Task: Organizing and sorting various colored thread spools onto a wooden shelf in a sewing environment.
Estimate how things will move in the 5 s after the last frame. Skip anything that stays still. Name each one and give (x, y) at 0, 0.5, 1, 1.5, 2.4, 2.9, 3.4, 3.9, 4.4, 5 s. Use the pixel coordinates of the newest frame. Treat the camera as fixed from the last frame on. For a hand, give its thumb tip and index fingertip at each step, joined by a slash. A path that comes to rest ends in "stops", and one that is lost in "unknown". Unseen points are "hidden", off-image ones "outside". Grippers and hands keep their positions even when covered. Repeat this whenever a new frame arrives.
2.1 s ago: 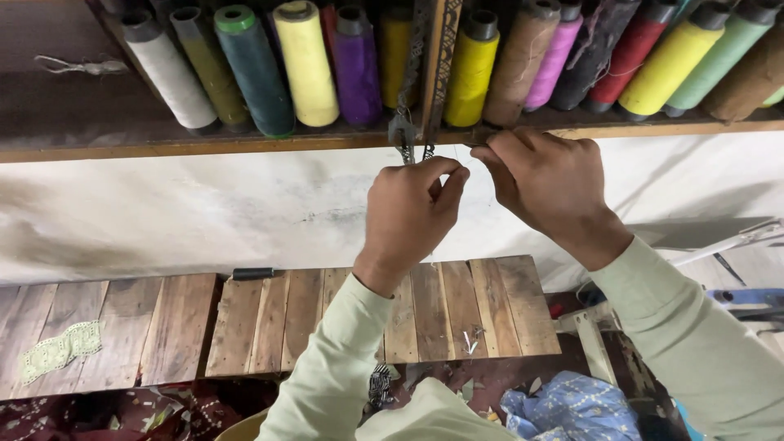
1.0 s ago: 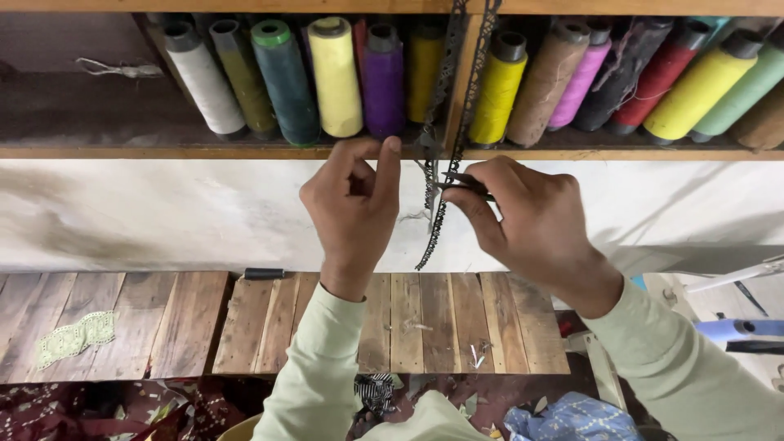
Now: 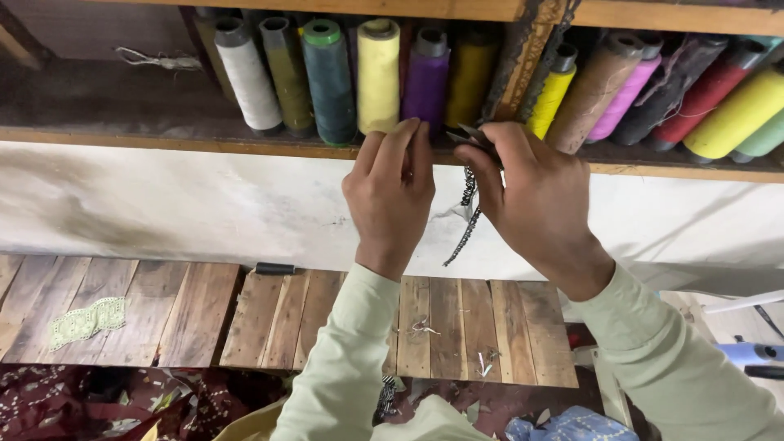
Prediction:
small black thread snips: (473, 138) (444, 135) (433, 131) (437, 142) (448, 155) (440, 136) (422, 165) (379, 188) (486, 180) (624, 146)
left hand: (422, 129)/(419, 124) (405, 143)/(410, 146) (410, 137)/(407, 129) (409, 138)/(407, 134) (420, 134)/(410, 125) (407, 142)/(411, 135) (346, 169)/(346, 183) (323, 159)/(336, 190) (425, 167)/(406, 216) (574, 147)/(596, 103)
right hand: (464, 148)/(486, 139) (435, 144)/(471, 152) (436, 138)/(458, 145) (452, 148)/(463, 159) (448, 166)/(460, 162) (435, 148)/(461, 135) (423, 175)/(443, 170) (399, 193)/(393, 184) (479, 190)/(497, 180) (618, 153)/(635, 152)

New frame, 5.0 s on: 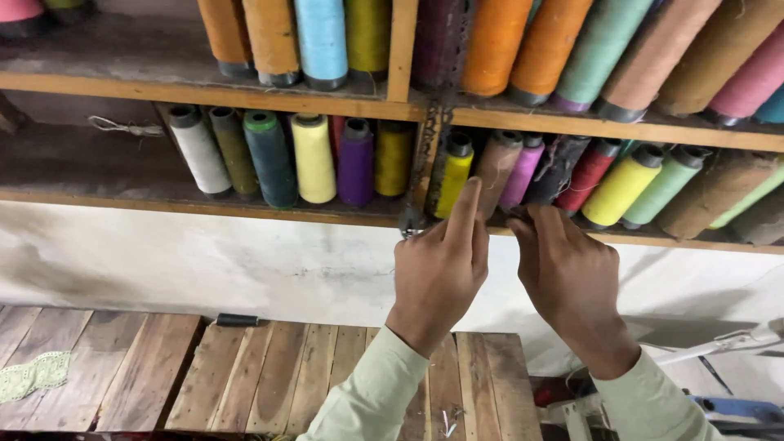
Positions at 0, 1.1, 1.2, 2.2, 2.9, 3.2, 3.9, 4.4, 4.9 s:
small black thread snips: (519, 214) (506, 206) (500, 204) (580, 221) (588, 207) (584, 203) (608, 213) (607, 220) (606, 213)
left hand: (467, 216)/(478, 182) (456, 231)/(447, 227) (460, 216)/(445, 213) (541, 228)/(541, 216) (560, 201)/(558, 197) (565, 205)/(561, 210) (591, 208)/(585, 209) (591, 195)/(589, 195) (589, 210)/(591, 207)
right hand: (514, 220)/(529, 220) (489, 214)/(511, 205) (482, 209)/(509, 203) (571, 226)/(591, 223) (584, 212)/(608, 211) (583, 210)/(608, 217) (601, 219)/(628, 222) (602, 231)/(623, 232) (600, 223)/(623, 220)

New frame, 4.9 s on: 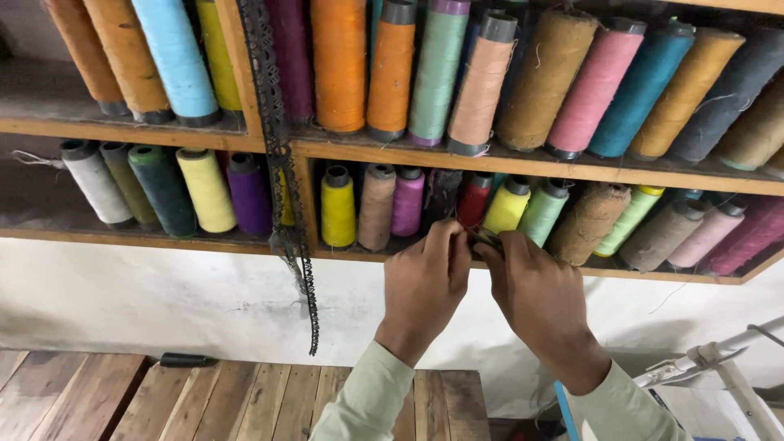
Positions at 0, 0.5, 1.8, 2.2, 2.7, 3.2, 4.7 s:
small black thread snips: (488, 240) (482, 234) (540, 263) (591, 266) (609, 273) (619, 262) (672, 200)
left hand: (458, 236)/(460, 234) (455, 237)/(458, 227) (518, 261)/(509, 267) (575, 250)/(572, 251) (597, 241)/(579, 236) (587, 241)/(587, 245) (634, 180)/(623, 211)
right hand: (483, 250)/(503, 247) (481, 244)/(503, 258) (536, 275)/(553, 275) (591, 274)/(601, 275) (606, 278)/(618, 285) (613, 264)/(624, 281) (649, 195)/(686, 199)

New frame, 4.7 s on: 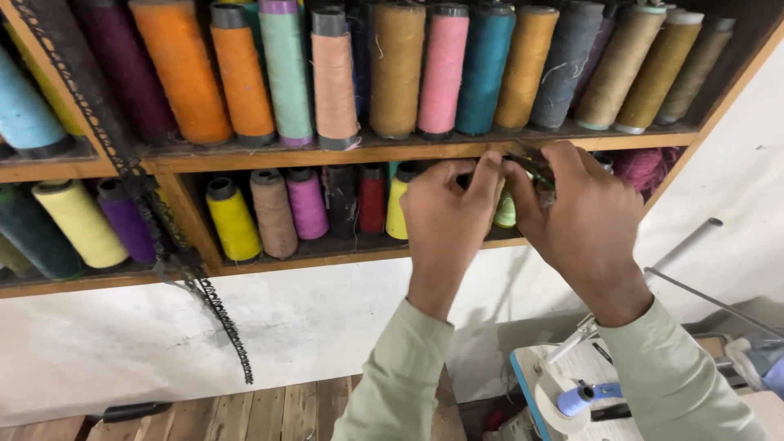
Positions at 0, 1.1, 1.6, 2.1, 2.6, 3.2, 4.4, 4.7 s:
small black thread snips: (534, 165) (506, 137) (472, 142) (482, 147) (610, 118) (636, 153) (601, 203) (584, 239)
left hand: (492, 151)/(494, 181) (476, 193)/(481, 217) (463, 199)/(470, 221) (487, 202)/(491, 221) (566, 180)/(554, 182) (613, 174)/(578, 160) (568, 225)/(573, 222) (549, 236)/(542, 226)
right hand: (514, 164)/(547, 163) (508, 133)/(532, 157) (478, 141)/(504, 160) (491, 149)/(514, 165) (611, 127)/(620, 138) (633, 157)/(655, 159) (602, 209)/(620, 214) (579, 245)/(599, 240)

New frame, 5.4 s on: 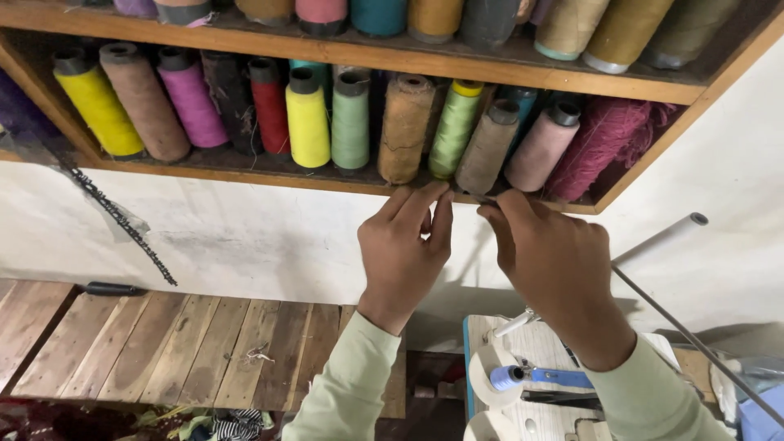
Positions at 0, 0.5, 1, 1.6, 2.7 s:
small black thread snips: (489, 202) (595, 203) (621, 197) (587, 204) (580, 207)
left hand: (445, 195)/(447, 189) (554, 210)/(544, 201) (587, 199)/(587, 204) (572, 215)/(580, 210) (566, 233)/(560, 241)
right hand: (490, 206)/(511, 221) (579, 211)/(608, 222) (614, 200)/(648, 212) (593, 205)/(616, 227) (578, 210)/(592, 222)

